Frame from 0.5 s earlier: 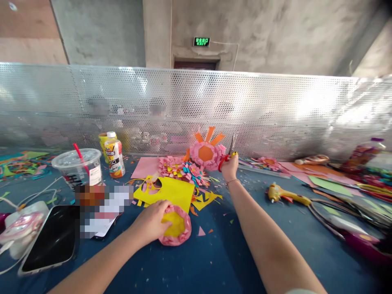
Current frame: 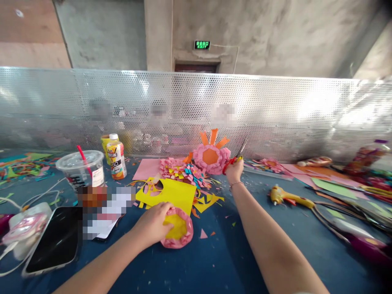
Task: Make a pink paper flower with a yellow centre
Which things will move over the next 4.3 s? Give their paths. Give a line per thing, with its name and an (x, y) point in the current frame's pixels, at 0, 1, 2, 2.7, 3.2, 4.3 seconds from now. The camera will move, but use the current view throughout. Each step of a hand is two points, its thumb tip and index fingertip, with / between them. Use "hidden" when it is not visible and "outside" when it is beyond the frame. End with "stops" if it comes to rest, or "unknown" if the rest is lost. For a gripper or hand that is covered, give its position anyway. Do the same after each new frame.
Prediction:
red-handled scissors: (238, 156) hidden (222, 147) (250, 186) (199, 194) (187, 206)
pink paper flower with orange centre and ribbons: (210, 156) hidden (186, 168) (171, 192) (147, 170) (152, 173)
left hand: (169, 223)/(174, 211) (169, 224)/(173, 212) (149, 185)/(156, 182) (162, 202)/(160, 191) (145, 187)/(145, 180) (155, 194)/(154, 188)

